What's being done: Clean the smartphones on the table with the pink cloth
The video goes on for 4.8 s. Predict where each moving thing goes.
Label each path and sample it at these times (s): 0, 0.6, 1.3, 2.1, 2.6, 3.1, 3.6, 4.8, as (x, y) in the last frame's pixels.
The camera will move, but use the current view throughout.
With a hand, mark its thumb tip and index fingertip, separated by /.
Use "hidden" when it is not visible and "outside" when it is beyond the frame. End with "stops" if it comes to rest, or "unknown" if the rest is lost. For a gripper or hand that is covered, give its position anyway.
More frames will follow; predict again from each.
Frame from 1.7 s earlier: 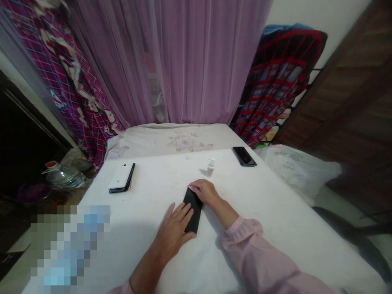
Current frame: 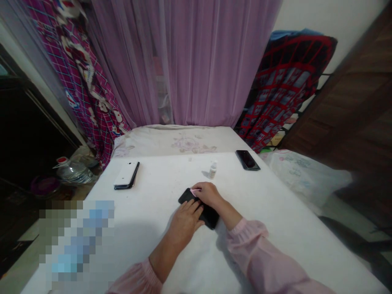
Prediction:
small pink cloth: (195, 192) (196, 193) (191, 192) (199, 203) (191, 197) (186, 195) (188, 190) (188, 188)
left hand: (204, 220)/(204, 207) (203, 221)/(204, 207) (193, 221)/(197, 212) (194, 222)/(197, 212) (193, 222)/(197, 212) stops
right hand: (195, 191)/(190, 190) (197, 194)/(193, 193) (190, 192)/(187, 194) (197, 205)/(194, 207) (190, 201)/(187, 203) (185, 199)/(184, 201) (187, 194)/(185, 195) (188, 191)/(185, 193)

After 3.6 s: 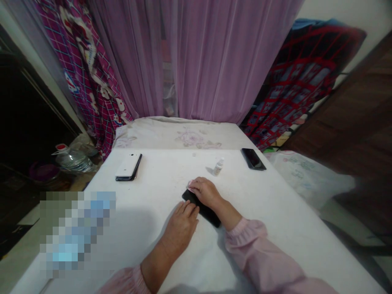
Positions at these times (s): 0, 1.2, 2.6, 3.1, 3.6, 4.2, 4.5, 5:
black smartphone: (202, 206) (202, 207) (205, 207) (194, 203) stops
small pink cloth: (191, 185) (191, 184) (223, 198) (216, 190) (193, 202) (199, 200) (207, 189) (208, 187)
left hand: (195, 218)/(199, 209) (193, 217)/(199, 208) (196, 215)/(204, 191) (191, 220)/(185, 198) (187, 216)/(184, 199) (188, 217)/(183, 199) (188, 216)/(184, 198) (186, 213)/(183, 195)
right hand: (190, 189)/(188, 191) (191, 186)/(188, 188) (229, 196)/(224, 192) (213, 187)/(211, 184) (192, 206)/(187, 206) (198, 202)/(194, 201) (206, 189)/(202, 189) (209, 186)/(205, 186)

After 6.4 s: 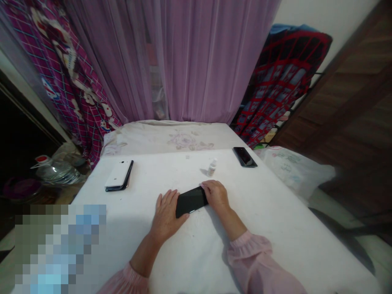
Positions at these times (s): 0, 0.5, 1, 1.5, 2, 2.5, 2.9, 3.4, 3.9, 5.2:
small pink cloth: (203, 185) (200, 187) (200, 191) (194, 198) (196, 201) (209, 198) (198, 196) (188, 200) (184, 206) (184, 208)
left hand: (183, 212)/(180, 194) (183, 212)/(180, 194) (184, 213)/(180, 194) (183, 213)/(180, 194) (184, 213)/(180, 194) (185, 213)/(181, 194) (185, 208)/(183, 195) (178, 202)/(181, 199) (173, 198)/(175, 200) (183, 203)/(180, 207)
right hand: (203, 185)/(200, 185) (200, 188)/(196, 188) (200, 193)/(196, 194) (194, 202)/(190, 202) (197, 205)/(191, 204) (211, 192)/(209, 192) (203, 192)/(202, 190) (193, 198)/(190, 196) (190, 203)/(187, 203) (193, 206)/(184, 202)

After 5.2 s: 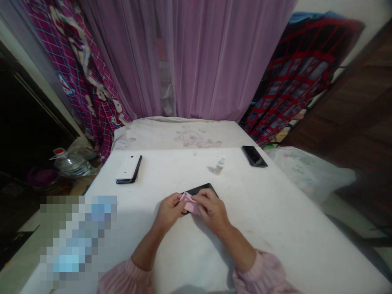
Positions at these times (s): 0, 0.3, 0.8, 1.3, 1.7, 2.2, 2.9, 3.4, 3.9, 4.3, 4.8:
small pink cloth: (190, 203) (188, 201) (187, 200) (186, 200) (199, 194) (206, 191) (197, 190) (209, 184) (196, 190) (197, 187) (197, 186)
left hand: (190, 199)/(187, 203) (188, 197)/(188, 200) (186, 198)/(186, 201) (187, 198)/(188, 199) (179, 197)/(180, 192) (188, 211)/(185, 194) (185, 213)/(180, 195) (185, 213)/(181, 195) (184, 207)/(183, 190) (187, 205)/(184, 187) (189, 205)/(185, 186)
right hand: (200, 202)/(191, 198) (193, 206)/(186, 202) (193, 207)/(182, 198) (191, 203)/(184, 196) (202, 195)/(194, 191) (207, 193)/(203, 191) (197, 191)/(195, 192) (210, 184)/(208, 186) (196, 192)/(193, 193) (197, 188)/(195, 190) (199, 188)/(195, 189)

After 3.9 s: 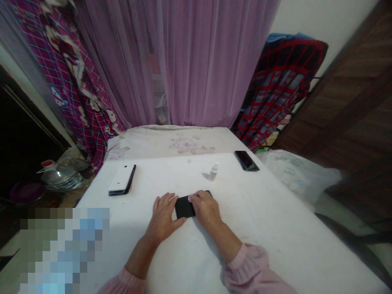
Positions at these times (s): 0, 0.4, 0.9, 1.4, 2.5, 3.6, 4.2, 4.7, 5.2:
black smartphone: (193, 205) (194, 202) (195, 201) (195, 202) (184, 186) (186, 195) stops
small pink cloth: (191, 198) (192, 195) (193, 194) (196, 194) (193, 176) (198, 192) (200, 191) (200, 189) (199, 184)
left hand: (180, 217)/(178, 198) (183, 214)/(180, 195) (185, 214)/(181, 194) (185, 215)/(181, 194) (174, 196)/(170, 180) (181, 207)/(178, 184) (185, 203)/(183, 187) stops
right hand: (191, 199)/(189, 201) (193, 196)/(191, 197) (194, 196)/(191, 197) (197, 195)/(194, 196) (193, 177)/(191, 179) (200, 193)/(197, 195) (202, 193)/(198, 193) (202, 190)/(198, 191) (200, 184)/(196, 185)

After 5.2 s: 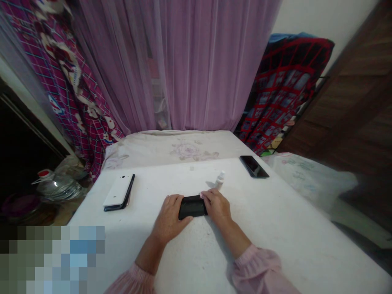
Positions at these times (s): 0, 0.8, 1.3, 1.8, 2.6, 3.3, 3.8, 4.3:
small pink cloth: (203, 194) (208, 207) (211, 206) (205, 207) (204, 204) (200, 201) (197, 199) (208, 194)
left hand: (188, 216)/(186, 199) (190, 215)/(185, 198) (184, 219)/(177, 198) (183, 218)/(176, 199) (183, 218)/(177, 198) (182, 218)/(177, 198) (183, 218)/(177, 198) (181, 221)/(176, 200)
right hand: (204, 195)/(200, 196) (210, 209)/(204, 209) (215, 206)/(210, 206) (207, 207)/(203, 210) (205, 205)/(202, 206) (201, 201)/(199, 203) (198, 198)/(196, 199) (210, 194)/(207, 195)

